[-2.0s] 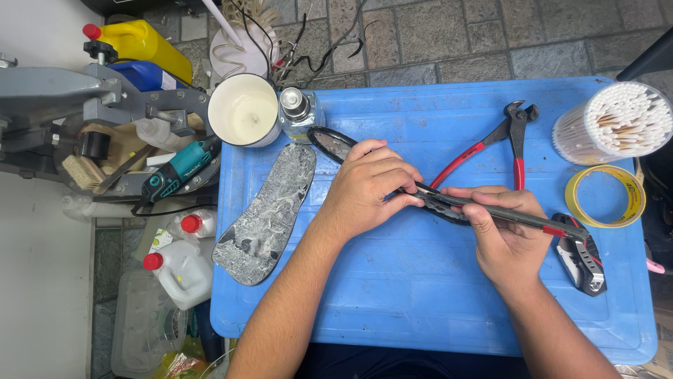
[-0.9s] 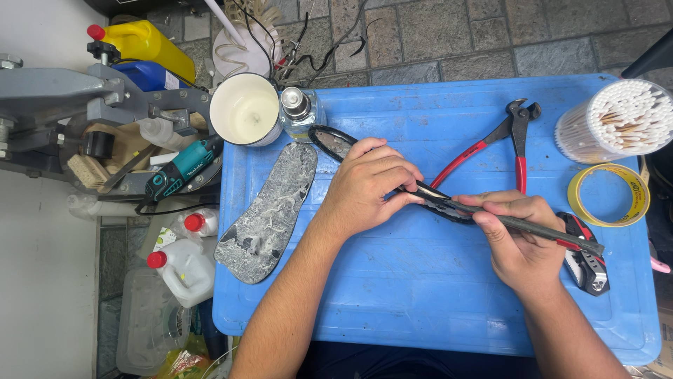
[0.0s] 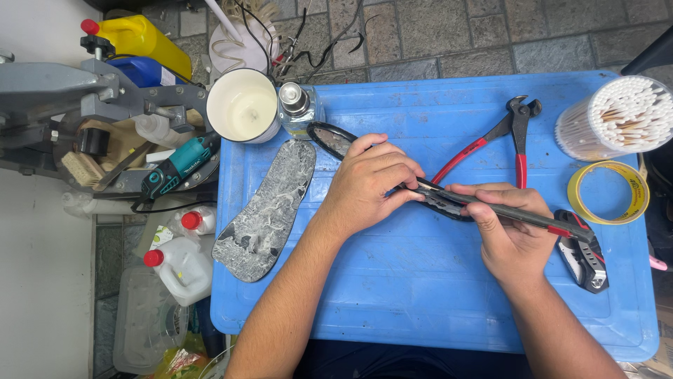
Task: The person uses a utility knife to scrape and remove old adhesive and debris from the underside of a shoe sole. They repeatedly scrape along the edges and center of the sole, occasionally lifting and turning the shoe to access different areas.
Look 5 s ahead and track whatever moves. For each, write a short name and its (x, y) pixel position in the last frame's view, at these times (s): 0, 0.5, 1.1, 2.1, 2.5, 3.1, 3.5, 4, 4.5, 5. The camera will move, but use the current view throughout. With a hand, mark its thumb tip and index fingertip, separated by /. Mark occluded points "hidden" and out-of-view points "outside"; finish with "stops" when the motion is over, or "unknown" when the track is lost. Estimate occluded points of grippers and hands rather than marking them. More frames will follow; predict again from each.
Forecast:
slim grey and red utility knife: (511, 213) (510, 220) (535, 219) (545, 189) (518, 211) (514, 210) (517, 206) (519, 212) (529, 219) (540, 217)
left hand: (421, 196)/(405, 189) (418, 194)/(407, 188) (417, 193)/(407, 187) (428, 199)/(412, 191) (426, 206)/(415, 194) (428, 202)/(415, 193) stops
right hand: (472, 205)/(485, 197) (469, 208)/(482, 205) (498, 212)/(511, 203) (496, 189)/(509, 179) (464, 211)/(475, 197) (465, 209)/(474, 198) (468, 206)/(478, 196) (470, 209)/(479, 200) (481, 213)/(490, 205) (490, 212)/(501, 202)

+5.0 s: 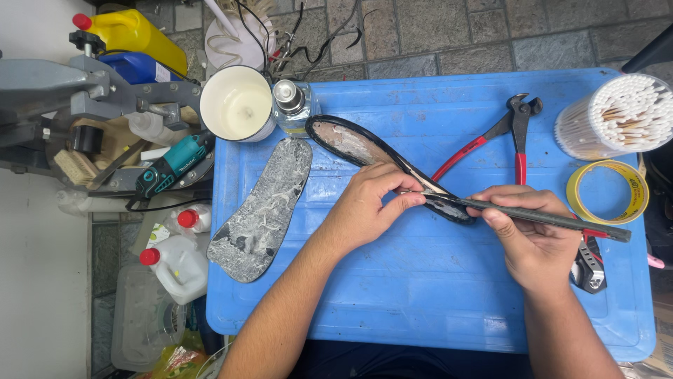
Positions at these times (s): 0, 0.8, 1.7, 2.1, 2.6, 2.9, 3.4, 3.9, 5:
black-edged tan shoe sole: (386, 161) (388, 161) (387, 162) (401, 150) (398, 154) (398, 153) (401, 154) (403, 150) (394, 159)
slim grey and red utility knife: (538, 217) (512, 226) (508, 229) (520, 229) (525, 239) (514, 236) (511, 233) (528, 233) (544, 249)
left hand: (424, 200)/(417, 191) (423, 205)/(414, 193) (426, 205)/(416, 194) (425, 202)/(416, 191) (422, 203)/(415, 191) (423, 205)/(414, 193) (424, 205)/(412, 194) (419, 218)/(409, 211) (454, 224)/(419, 221)
right hand: (488, 212)/(499, 202) (462, 217)/(474, 208) (457, 217)/(472, 207) (469, 211)/(484, 209) (467, 220)/(482, 213) (460, 219)/(476, 210) (459, 216)/(473, 209) (474, 218)/(485, 212) (499, 223)/(522, 217)

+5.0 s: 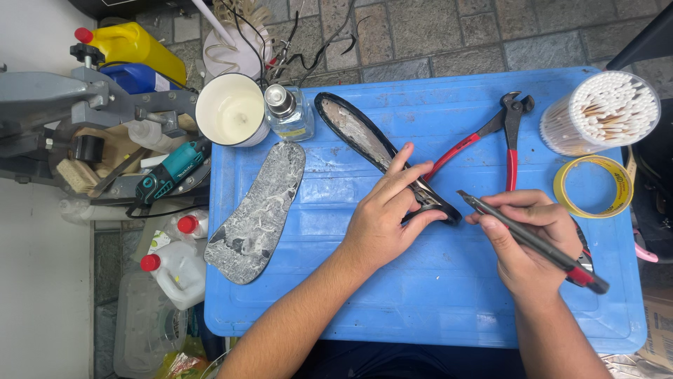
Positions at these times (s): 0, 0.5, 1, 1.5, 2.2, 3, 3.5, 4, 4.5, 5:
black-edged tan shoe sole: (385, 158) (388, 154) (390, 153) (382, 159) (404, 137) (410, 142) (406, 148) (407, 154) (405, 147) (404, 153)
slim grey and red utility knife: (531, 241) (515, 246) (523, 252) (455, 186) (439, 169) (441, 166) (443, 165) (441, 174) (433, 205) (414, 216)
left hand: (445, 219)/(410, 217) (442, 219)/(413, 219) (437, 228)/(404, 224) (419, 219)/(404, 203) (430, 243)/(415, 236) (432, 264)/(418, 264) (426, 287)/(411, 287) (403, 280)/(386, 278) (417, 222)/(411, 210) (350, 199)/(374, 216)
right hand: (487, 217)/(509, 210) (465, 224)/(477, 214) (469, 225)/(479, 220) (434, 199)/(425, 192) (426, 176)/(427, 183) (424, 175)/(430, 186) (427, 174)/(430, 179) (425, 180)/(422, 186) (420, 181)/(417, 187) (389, 209)/(400, 184)

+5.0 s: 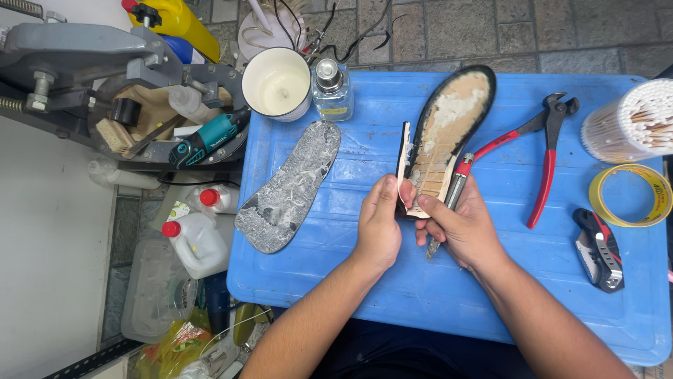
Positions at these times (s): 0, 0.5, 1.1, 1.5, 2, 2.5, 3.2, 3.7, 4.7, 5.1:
black-edged tan shoe sole: (444, 141) (448, 146) (453, 158) (460, 149) (462, 154) (462, 158) (450, 166) (453, 186) (473, 205) (493, 212)
slim grey and red utility knife: (452, 200) (444, 204) (456, 214) (482, 206) (498, 190) (477, 224) stops
left hand: (386, 181)/(407, 200) (368, 174)/(380, 188) (370, 168)/(385, 185) (433, 206)/(427, 195) (436, 204)/(433, 195) (424, 212)/(433, 217) (391, 162)/(400, 184) (389, 146)/(398, 162) (429, 135)/(447, 164) (462, 260)/(467, 249)
right hand: (422, 195)/(434, 173) (422, 206)/(435, 171) (435, 214)/(442, 182) (470, 186)/(460, 181) (478, 222)/(479, 198) (448, 207)/(417, 218) (401, 221)/(400, 238) (397, 247)/(398, 262) (416, 267)/(421, 277) (467, 288)/(449, 260)

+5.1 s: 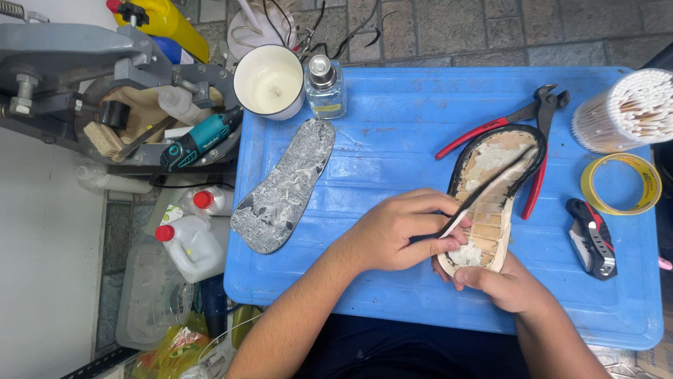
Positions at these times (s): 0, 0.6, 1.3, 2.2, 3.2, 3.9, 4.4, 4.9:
black-edged tan shoe sole: (488, 200) (472, 154) (430, 246) (441, 260) (461, 262) (436, 232) (437, 226) (433, 208)
left hand: (458, 248)/(463, 237) (480, 116)/(455, 146) (441, 163)/(433, 176) (452, 237)/(440, 187) (454, 227)/(403, 223) (430, 196)/(395, 220) (416, 186)/(394, 196) (414, 167)/(399, 145)
right hand: (464, 277)/(445, 250) (468, 217)/(490, 159) (460, 169)/(441, 138) (446, 165)/(442, 184) (445, 153)/(459, 176) (436, 125)/(441, 145) (437, 112)/(446, 140) (473, 177)/(472, 160)

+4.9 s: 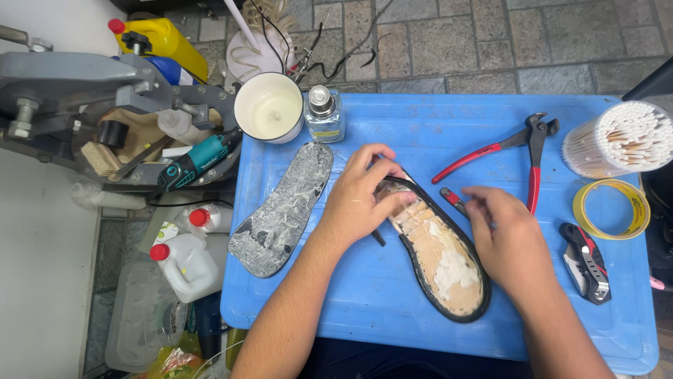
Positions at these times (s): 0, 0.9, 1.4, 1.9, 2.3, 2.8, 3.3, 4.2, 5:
black-edged tan shoe sole: (431, 240) (427, 235) (463, 211) (480, 220) (470, 222) (471, 222) (472, 225) stops
slim grey and red utility knife: (457, 204) (526, 191) (557, 196) (534, 175) (510, 195) (505, 192) (504, 200) (514, 209) (532, 221)
left hand: (412, 200)/(396, 178) (406, 186)/(399, 177) (418, 183)/(404, 178) (419, 203)/(407, 191) (414, 205)/(400, 198) stops
right hand: (469, 208)/(468, 191) (541, 184)/(532, 180) (499, 188)/(510, 175) (485, 193)/(477, 181) (463, 205)/(456, 188) (461, 204)/(454, 188) (461, 207)/(455, 193) (471, 215)/(464, 201) (482, 224)/(478, 208)

